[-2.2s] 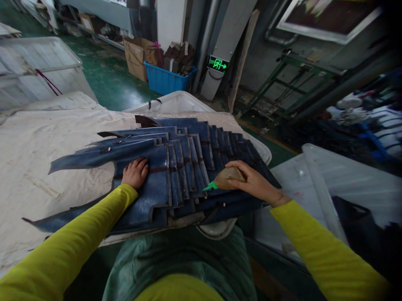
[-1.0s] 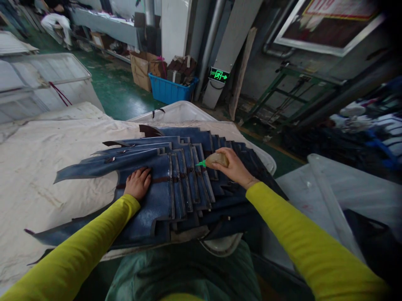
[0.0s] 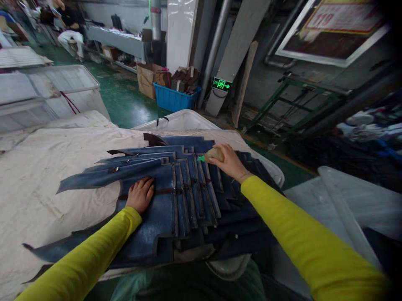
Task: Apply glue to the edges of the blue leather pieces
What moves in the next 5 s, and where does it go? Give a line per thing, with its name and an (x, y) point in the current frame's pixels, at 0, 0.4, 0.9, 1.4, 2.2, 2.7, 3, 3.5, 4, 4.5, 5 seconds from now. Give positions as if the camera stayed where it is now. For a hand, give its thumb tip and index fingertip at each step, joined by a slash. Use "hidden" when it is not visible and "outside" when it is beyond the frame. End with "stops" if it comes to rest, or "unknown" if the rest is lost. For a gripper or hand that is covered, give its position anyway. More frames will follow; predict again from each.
glue squeeze bottle with green nozzle: (213, 156) (224, 151) (222, 150) (228, 166) (231, 172) (231, 175) (236, 185) (243, 198) (247, 204) (240, 199) (237, 195)
right hand: (211, 160)/(212, 149) (223, 153)/(226, 142) (220, 152)/(223, 142) (226, 166)/(227, 156) (231, 173)/(230, 162) (231, 176)/(231, 164) (236, 185)/(233, 172) (244, 200)/(239, 185) (249, 210)/(247, 190) (239, 205)/(239, 190) (237, 200)/(237, 184)

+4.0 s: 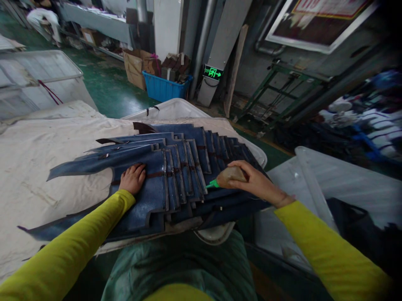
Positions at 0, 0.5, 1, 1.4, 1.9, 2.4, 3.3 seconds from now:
glue squeeze bottle with green nozzle: (228, 177) (222, 174) (220, 171) (217, 161) (211, 153) (206, 138) (236, 176)
left hand: (145, 171)/(145, 165) (144, 172)/(145, 165) (145, 172)/(145, 165) (145, 171)/(145, 165) (144, 172)/(145, 165) (144, 171)/(145, 165) (153, 177)/(154, 169)
right hand: (229, 182)/(229, 166) (221, 178)/(222, 166) (221, 175)/(221, 162) (216, 165)/(219, 154) (211, 157)/(213, 147) (204, 140)/(208, 131) (244, 169)/(238, 166)

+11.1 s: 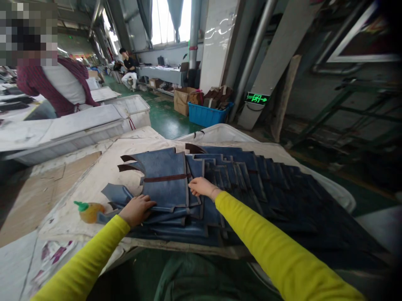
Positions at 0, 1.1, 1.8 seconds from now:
left hand: (152, 211)/(157, 206) (153, 215)/(165, 207) (147, 211)/(163, 206)
right hand: (190, 184)/(189, 189) (186, 176)/(186, 179) (194, 193)/(195, 197)

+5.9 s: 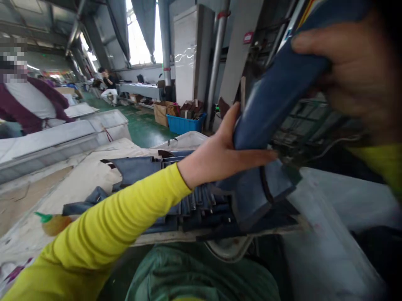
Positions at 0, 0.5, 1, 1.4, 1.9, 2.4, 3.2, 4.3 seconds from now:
bunch of blue leather pieces with brown stripe: (270, 125) (101, 122) (122, 189) (123, 188) (126, 189) (129, 188) (121, 172) (128, 184)
left hand: (269, 153)/(257, 109) (74, 132)/(64, 122) (110, 203)/(107, 203) (110, 201)/(112, 212) (106, 204)/(105, 215) unknown

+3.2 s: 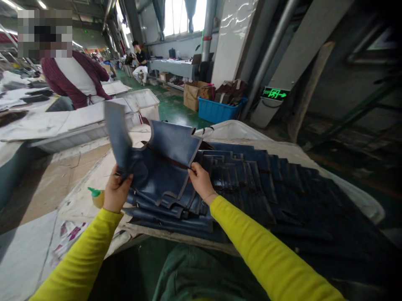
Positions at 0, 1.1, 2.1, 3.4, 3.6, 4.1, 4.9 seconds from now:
glue squeeze bottle with green nozzle: (99, 198) (99, 198) (99, 198) (132, 212) (176, 224) (252, 172) (241, 153)
bunch of blue leather pieces with brown stripe: (163, 162) (168, 176) stops
left hand: (136, 177)/(130, 168) (152, 203)/(161, 201) (147, 204)/(161, 201) (134, 220)/(134, 195) (182, 245)/(180, 208) (153, 192)/(151, 199) (153, 201)/(153, 205)
right hand: (189, 171)/(188, 169) (194, 195)/(192, 195) (183, 198)/(185, 194) (186, 216)/(174, 211) (191, 211)/(173, 212) (254, 167)/(256, 158) (237, 152)/(244, 141)

